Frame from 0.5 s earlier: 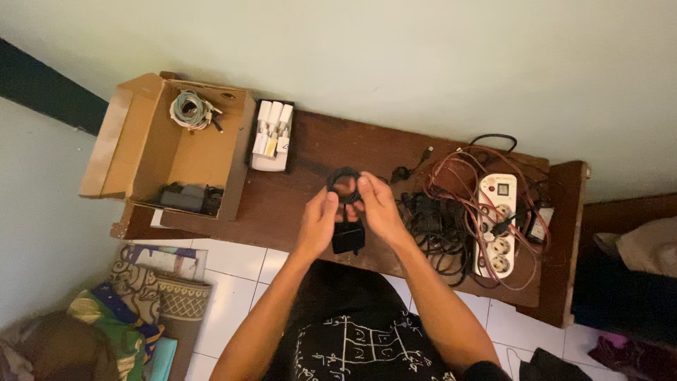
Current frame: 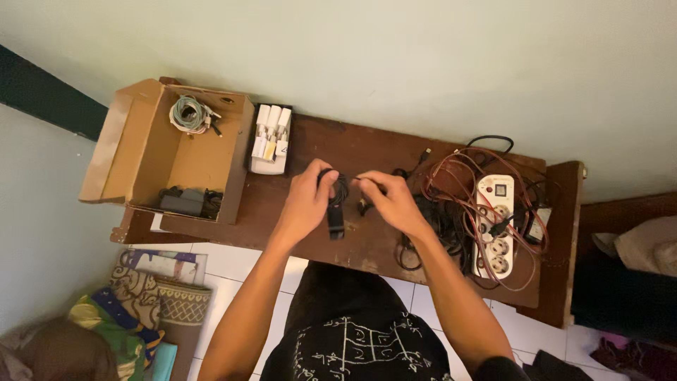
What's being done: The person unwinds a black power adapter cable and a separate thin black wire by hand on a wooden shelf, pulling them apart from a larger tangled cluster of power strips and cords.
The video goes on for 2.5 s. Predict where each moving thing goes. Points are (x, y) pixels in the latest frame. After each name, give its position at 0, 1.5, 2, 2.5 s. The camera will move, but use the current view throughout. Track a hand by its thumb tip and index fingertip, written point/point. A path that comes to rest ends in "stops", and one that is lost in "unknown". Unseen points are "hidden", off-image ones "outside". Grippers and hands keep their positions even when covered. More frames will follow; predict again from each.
black power adapter with coiled cable: (336, 207) (348, 197) (357, 200) (353, 204)
left hand: (335, 173)/(332, 177) (341, 176)/(339, 173) (352, 192)/(358, 172) (350, 188)/(349, 175)
right hand: (361, 186)/(358, 184) (365, 182)/(355, 186) (371, 184)/(350, 179) (352, 197)/(350, 187)

